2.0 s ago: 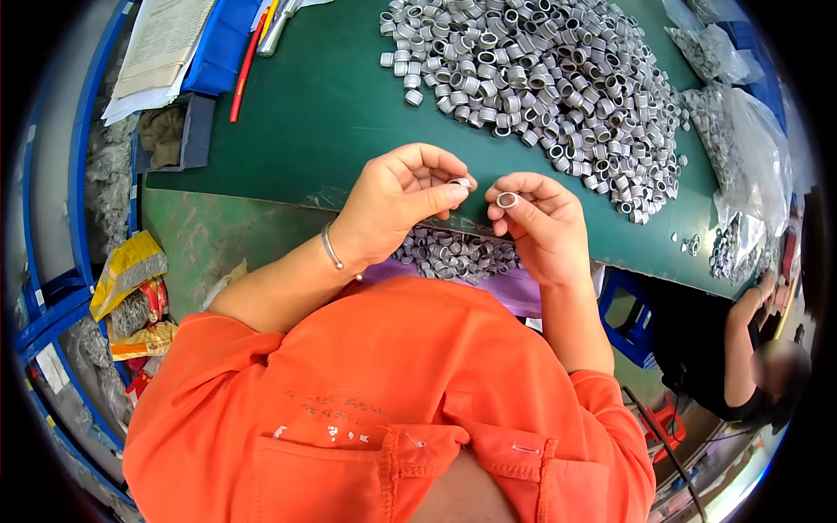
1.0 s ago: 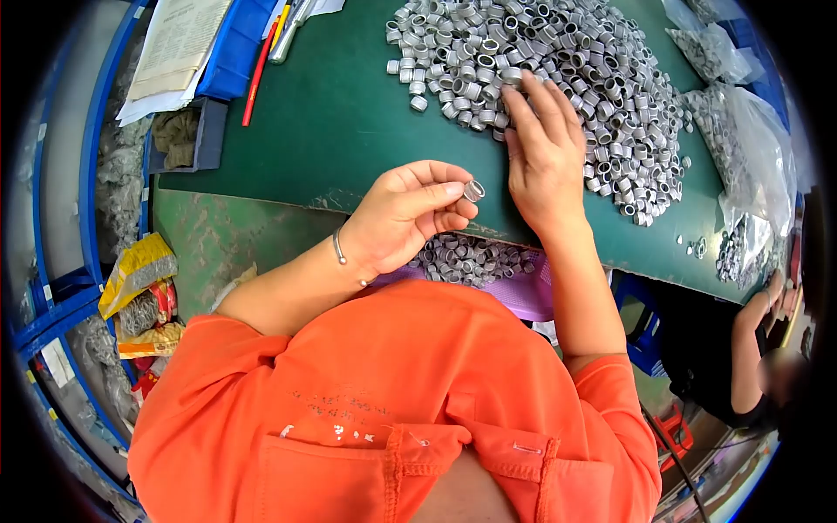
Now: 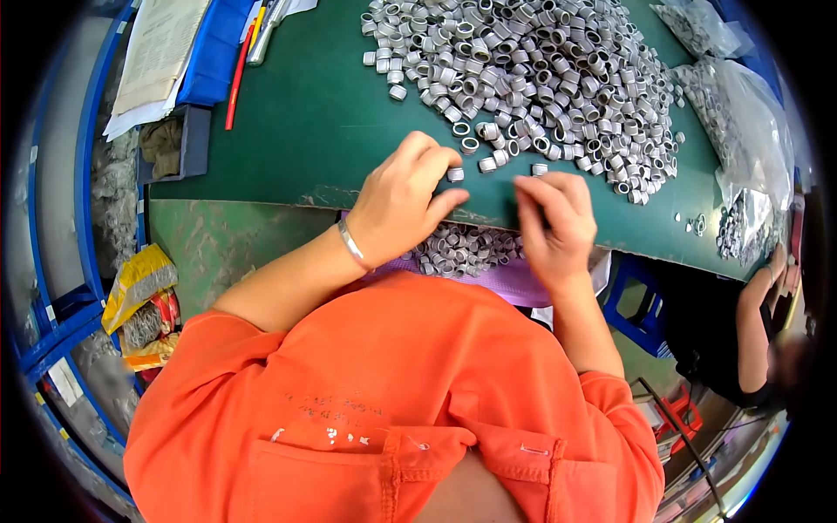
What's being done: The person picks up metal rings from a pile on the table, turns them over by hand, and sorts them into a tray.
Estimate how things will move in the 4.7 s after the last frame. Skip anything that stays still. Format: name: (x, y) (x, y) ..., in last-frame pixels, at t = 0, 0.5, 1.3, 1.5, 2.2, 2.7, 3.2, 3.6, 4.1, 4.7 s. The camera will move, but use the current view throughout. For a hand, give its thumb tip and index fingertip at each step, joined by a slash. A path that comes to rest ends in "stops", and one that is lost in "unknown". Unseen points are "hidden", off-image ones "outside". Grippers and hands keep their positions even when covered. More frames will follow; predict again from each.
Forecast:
silver metal ring: (455, 174) (473, 187) (465, 207) (446, 264) hidden hidden hidden hidden hidden hidden
silver metal ring: (469, 144) (469, 144) (469, 144) (469, 144) (481, 176) (478, 172) (479, 180) (468, 225) hidden hidden
silver metal ring: hidden (499, 155) (499, 155) (499, 155) (494, 171) (491, 176) (507, 187) hidden hidden hidden
silver metal ring: (460, 128) (460, 128) (460, 128) (460, 128) (460, 128) (460, 128) (460, 128) (460, 128) (466, 133) (480, 182)
silver metal ring: hidden hidden hidden hidden hidden hidden (544, 162) (544, 162) (537, 177) (516, 185)
left hand: (455, 190)/(455, 165) (455, 175)/(469, 174) (457, 214)/(469, 193) (450, 268)/(454, 248) (459, 170)/(470, 162) (460, 161)/(473, 158) (455, 172)/(476, 163) (458, 216)/(468, 211) (461, 147)/(471, 121) (461, 175)/(481, 170)
right hand: (523, 193)/(523, 178) (502, 199)/(506, 169) (520, 200)/(511, 181) (503, 241)/(496, 239) (514, 174)/(511, 163) (498, 186)/(496, 170) (524, 189)/(511, 172) (511, 247)/(513, 254) (537, 185)/(543, 164) (533, 186)/(517, 171)

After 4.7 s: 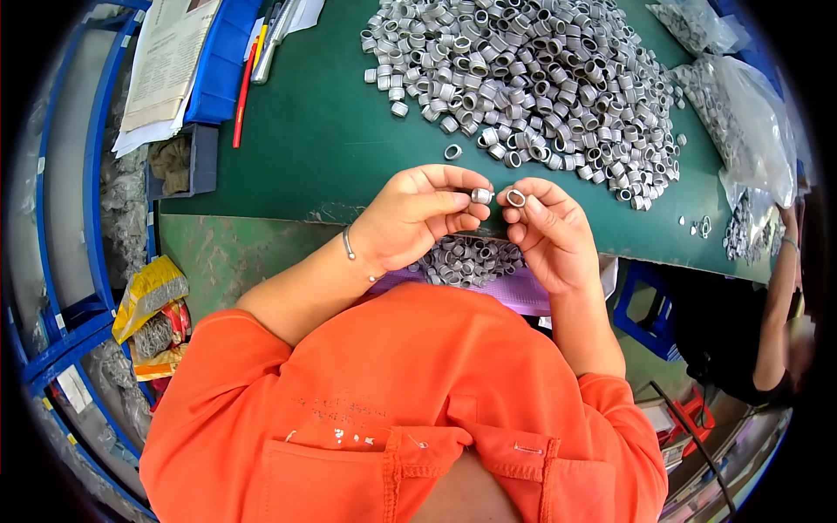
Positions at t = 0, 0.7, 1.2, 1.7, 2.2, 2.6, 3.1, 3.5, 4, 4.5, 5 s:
silver metal ring: (481, 196) (477, 253) hidden hidden hidden hidden hidden hidden hidden hidden hidden
silver metal ring: (452, 152) (452, 152) (470, 179) (478, 189) (470, 188) (453, 188) (460, 195) (474, 198) (464, 194) (465, 184) (471, 191)
silver metal ring: (513, 160) (513, 160) (511, 180) (510, 194) (496, 235) hidden hidden hidden hidden hidden hidden
silver metal ring: hidden hidden hidden hidden hidden hidden (505, 158) (505, 158) (505, 158) (504, 164) (502, 197)
left hand: (463, 190)/(482, 184) (464, 241)/(476, 238) (463, 177)/(469, 165) (459, 183)/(481, 177) (447, 177)/(469, 170) (460, 205)/(455, 161) (462, 211)/(457, 180) (463, 204)/(469, 180) (449, 188)/(462, 179) (454, 188)/(465, 168) (459, 193)/(469, 172)
right hand: (533, 199)/(518, 183) (514, 257)/(502, 252) (513, 191)/(516, 171) (520, 201)/(512, 177) (505, 244)/(505, 243) (493, 156)/(486, 132) (497, 205)/(517, 173) (504, 211)/(508, 177) (527, 211)/(521, 186) (506, 175)/(511, 156) (516, 197)/(516, 173)

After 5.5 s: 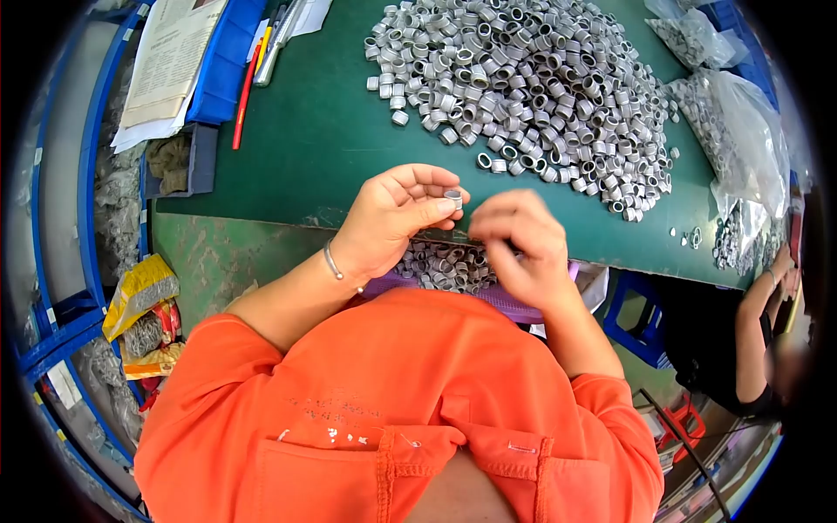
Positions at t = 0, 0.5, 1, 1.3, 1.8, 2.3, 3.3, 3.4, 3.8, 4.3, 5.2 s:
silver metal ring: (452, 199) (468, 206) (463, 197) (440, 183) (437, 183) (455, 193) hidden hidden hidden hidden (421, 186)
silver metal ring: (498, 166) (500, 201) (511, 203) hidden hidden hidden hidden hidden hidden hidden hidden
silver metal ring: (484, 161) (484, 161) (484, 161) (484, 161) (475, 173) (482, 193) (496, 239) (490, 244) (522, 286) hidden hidden
left hand: (449, 200)/(455, 180) (464, 221)/(463, 178) (450, 203)/(463, 182) (426, 185)/(438, 167) (424, 185)/(434, 171) (434, 192)/(449, 181) (442, 235)/(443, 211) (455, 251)/(462, 227) (433, 272)/(437, 265) (426, 296)/(435, 281) (416, 158)/(444, 157)
right hand: (486, 236)/(479, 227) (495, 214)/(500, 189) (522, 210)/(512, 192) (485, 250)/(472, 253) (480, 182)/(482, 159) (502, 212)/(500, 194) (494, 245)/(501, 227) (488, 250)/(496, 232) (511, 299)/(515, 288) (466, 301)/(465, 289) (523, 183)/(535, 156)

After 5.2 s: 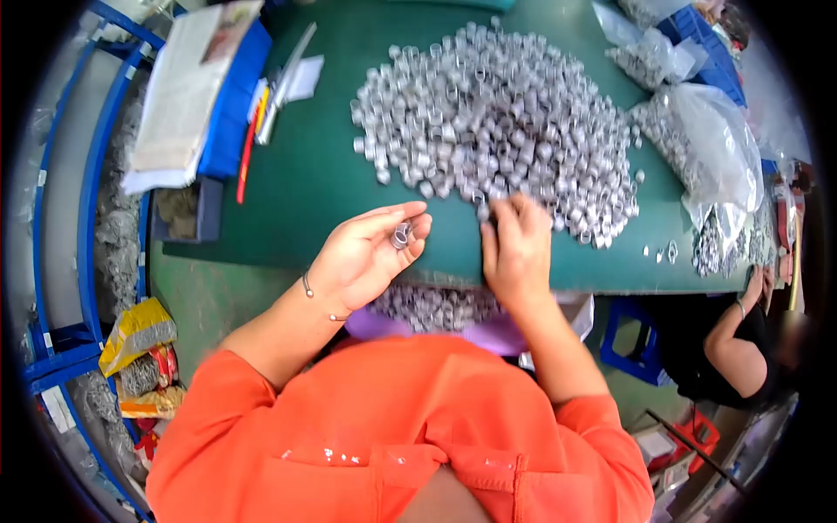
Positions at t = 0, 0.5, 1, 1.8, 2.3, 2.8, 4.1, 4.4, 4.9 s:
silver metal ring: hidden hidden hidden (451, 245) (464, 254) (470, 261) hidden hidden hidden
silver metal ring: hidden hidden hidden (507, 240) (502, 247) (486, 263) hidden hidden hidden
silver metal ring: hidden hidden hidden (479, 239) (479, 239) (479, 239) (479, 239) (465, 249) (468, 254)
silver metal ring: hidden hidden hidden (493, 235) (493, 235) (493, 235) (500, 242) (495, 248) (498, 251)
left hand: (396, 212)/(421, 209) outside (466, 250)/(474, 222) (453, 256)/(457, 233) (457, 262)/(461, 244) (462, 267)/(467, 239) (458, 241)/(464, 231) (453, 235)/(469, 236) (453, 237)/(472, 240)
right hand: (492, 226)/(500, 201) (492, 229)/(498, 201) (496, 248)/(493, 219) (508, 253)/(511, 229) (501, 261)/(521, 224) (489, 274)/(506, 234) (498, 252)/(505, 233) (501, 254)/(497, 238) (503, 255)/(496, 239)

